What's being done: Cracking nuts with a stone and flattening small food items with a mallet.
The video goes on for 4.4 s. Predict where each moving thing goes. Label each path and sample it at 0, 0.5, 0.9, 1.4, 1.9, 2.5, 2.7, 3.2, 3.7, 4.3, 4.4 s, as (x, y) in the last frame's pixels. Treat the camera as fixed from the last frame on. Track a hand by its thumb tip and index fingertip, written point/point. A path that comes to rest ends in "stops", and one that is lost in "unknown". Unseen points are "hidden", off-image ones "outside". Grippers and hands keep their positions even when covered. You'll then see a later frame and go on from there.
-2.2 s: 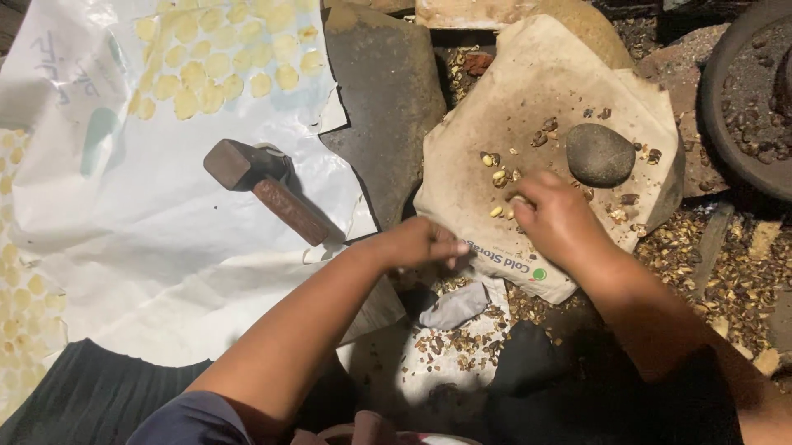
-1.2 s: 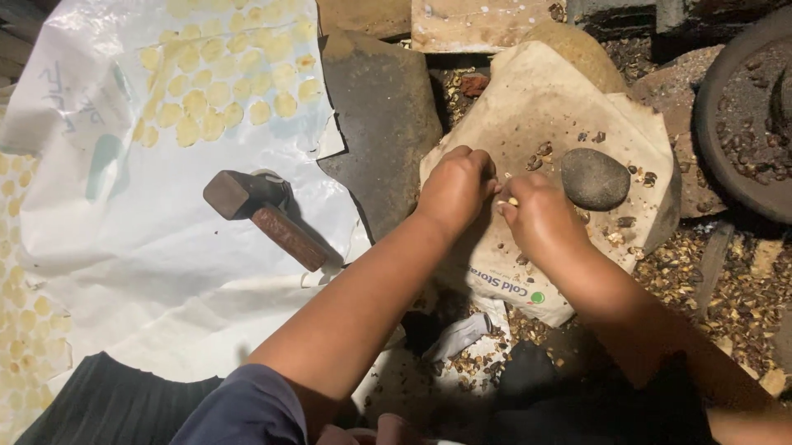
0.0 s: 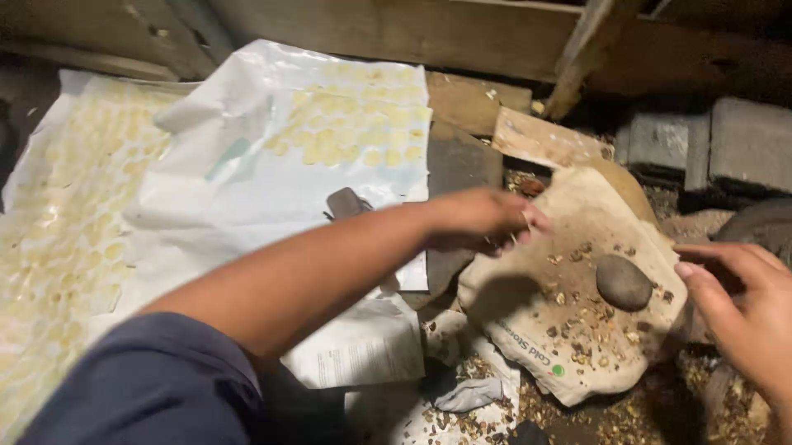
metal mallet with wooden handle: (350, 206) (341, 211) (416, 164) (412, 151) (413, 101) (377, 152) (369, 142) (370, 158) (342, 111) (339, 133) (333, 155)
left hand: (524, 220)/(543, 230) (293, 169)/(306, 163) (391, 173)/(392, 172) (365, 177)/(363, 170) (381, 180)/(379, 175) (345, 186)/(351, 177) (352, 180)/(352, 159) (341, 187)/(334, 179) (335, 179)/(330, 153) (302, 194)/(303, 189) (303, 187)/(304, 182)
right hand: (675, 268)/(675, 249) (352, 233)/(372, 228) (423, 189)/(437, 189) (405, 172)/(435, 175) (403, 133)/(426, 136) (379, 175)/(405, 177) (372, 168)/(400, 172) (373, 181)/(400, 182) (352, 143)/(371, 142) (340, 160)/(371, 156) (342, 175)/(366, 170)

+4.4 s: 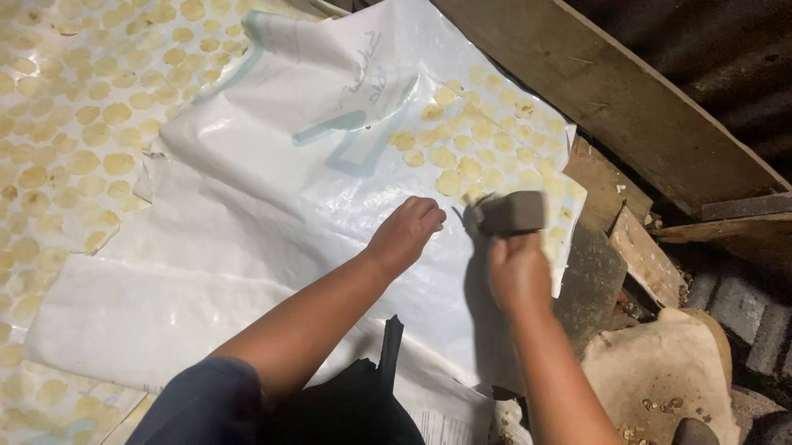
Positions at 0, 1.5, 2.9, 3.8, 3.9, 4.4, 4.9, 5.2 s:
metal mallet with wooden handle: (510, 216) (478, 214) (558, 100) (428, 146) (436, 161) (502, 298) (560, 320) (560, 320)
white plastic sheet with flattened chips: (359, 198) (354, 189) (344, 196) (344, 192) (348, 198) (374, 193) (415, 200) (448, 205)
left hand: (442, 224)/(443, 217) (411, 215)/(426, 205) (411, 184)/(410, 183) (371, 185)/(376, 171) (372, 185)/(378, 169) (430, 213)/(404, 158) (459, 203)/(428, 153) (418, 253)/(427, 195)
right hand: (500, 238)/(524, 242) (474, 237)/(495, 239) (508, 137)/(522, 139) (426, 181)/(455, 180) (428, 194)/(454, 193) (491, 327)/(513, 326) (566, 382)/(587, 378) outside

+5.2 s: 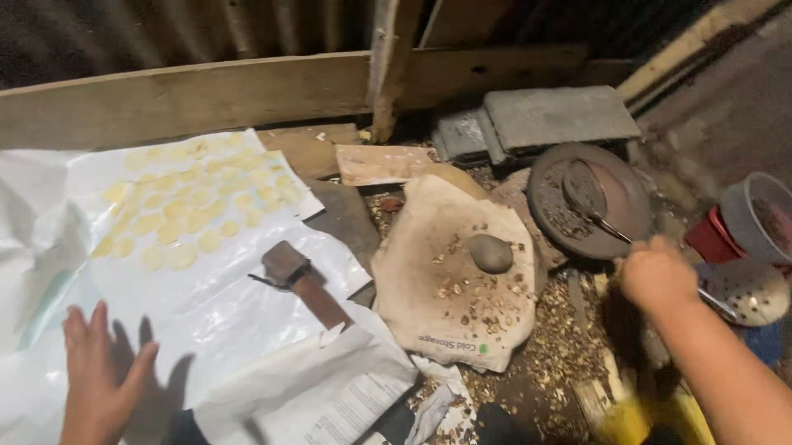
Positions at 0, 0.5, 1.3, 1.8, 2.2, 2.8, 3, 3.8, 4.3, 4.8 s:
long-handled wire strainer: (584, 189) (616, 195) (620, 197) (639, 219) (608, 200) (659, 202) (636, 217) (609, 202) (644, 196) (613, 209)
left hand: (149, 355)/(103, 311) (247, 428)/(265, 382) (293, 430)/(305, 404) (294, 428)/(309, 410) (294, 434)/(310, 402) (291, 434)/(300, 407) (294, 439)/(305, 405) (283, 435)/(304, 401) (278, 436)/(303, 401) (285, 437)/(306, 401)
right hand: (628, 270)/(637, 265) (631, 290)/(626, 298) (705, 302)/(698, 276) (697, 297)/(697, 313) (640, 278)/(626, 283) (692, 298)/(685, 288) (695, 304)/(685, 302) (642, 287)/(635, 296) (671, 293)/(662, 281) (665, 295)/(651, 295)

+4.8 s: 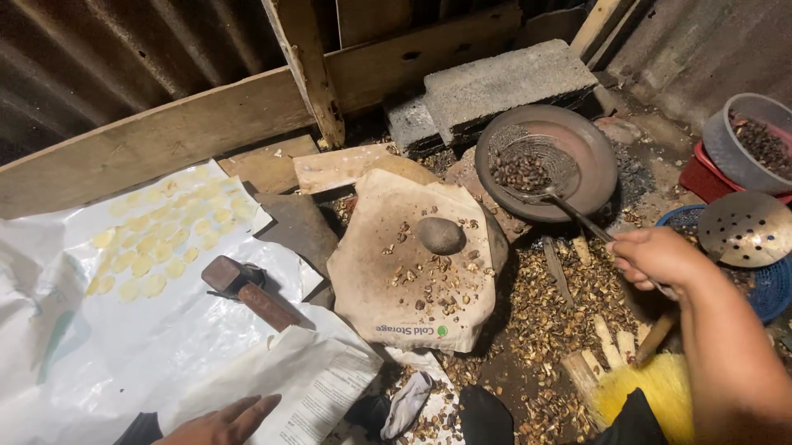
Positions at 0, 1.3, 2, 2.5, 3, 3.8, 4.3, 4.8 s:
round grey stone: (441, 235) (441, 235) (441, 235) (441, 235) (433, 232) (458, 238) (442, 242) (416, 244)
handful of roasted nuts: hidden hidden (534, 178) (530, 173) (360, 282) (422, 249) (404, 248) (392, 245)
right hand: (615, 248)/(604, 251) (624, 259)/(611, 249) (524, 166)/(541, 171) (525, 167)/(524, 163) (432, 256)/(417, 229) (449, 248)/(449, 220) (434, 244)/(438, 221) (411, 254)/(406, 232)

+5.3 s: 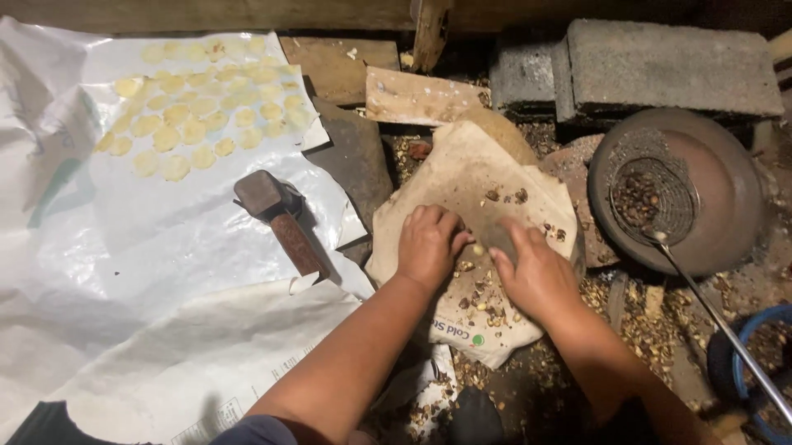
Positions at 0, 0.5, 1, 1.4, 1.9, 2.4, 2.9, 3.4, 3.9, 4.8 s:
round grey stone: (501, 239) (477, 236) (487, 229) (482, 224) (476, 222) (473, 217) (458, 227) (468, 233) (474, 220) (460, 217)
handful of roasted nuts: (468, 239) (450, 232) (458, 228) (449, 227) (452, 234) (433, 229) (431, 235) (444, 229) (448, 233) (434, 224)
left hand: (468, 237)/(458, 228) (452, 241)/(452, 229) (456, 240)/(452, 225) (439, 238)/(444, 223) (447, 235)/(444, 219) (438, 233)/(437, 223) (431, 242)/(433, 227) (442, 233)/(437, 224) (448, 237)/(444, 226) (437, 233)/(430, 195)
right hand: (496, 252)/(501, 221) (477, 253)/(477, 220) (488, 241)/(490, 209) (473, 235)/(487, 205) (472, 241)/(473, 208) (473, 232)/(473, 202) (460, 240)/(459, 208) (467, 246)/(468, 216) (473, 232)/(476, 203) (459, 235)/(464, 202)

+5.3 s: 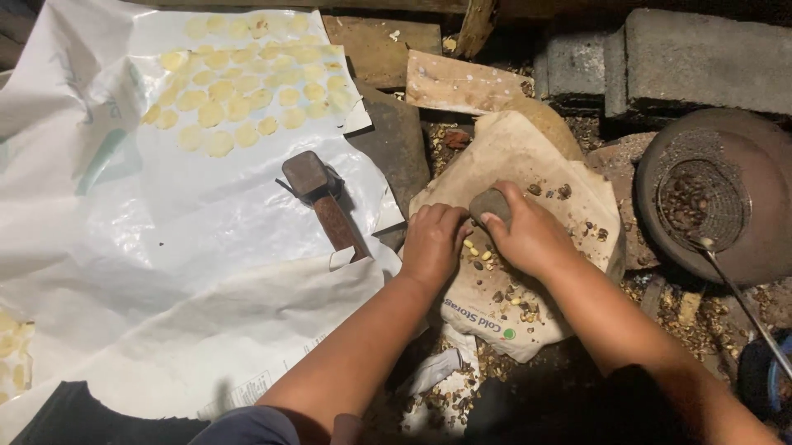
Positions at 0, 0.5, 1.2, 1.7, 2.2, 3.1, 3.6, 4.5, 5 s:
round grey stone: (490, 206) (535, 218) (500, 225) (514, 216) (556, 212) stops
handful of roasted nuts: (465, 227) (479, 256) hidden hidden hidden hidden hidden hidden hidden
small bunch of yellow kernels: (478, 253) (478, 253) (478, 253) (478, 253) (478, 253) (547, 267) (559, 260) (499, 226) (496, 255)
left hand: (470, 231)/(465, 215) (480, 270)/(479, 257) (485, 238)/(479, 208) (487, 233)/(485, 212) (418, 230)/(431, 214) (512, 258)/(519, 255) (479, 282)/(481, 284) (436, 248)/(444, 242) (447, 246)/(448, 247)
right hand: (488, 220)/(494, 190) (531, 235)/(542, 202) (513, 241)/(507, 210) (517, 230)/(515, 198) (525, 267)/(522, 262) (526, 280)/(528, 264) (532, 258)/(526, 248) (471, 233)/(469, 226) (476, 259)/(468, 247)

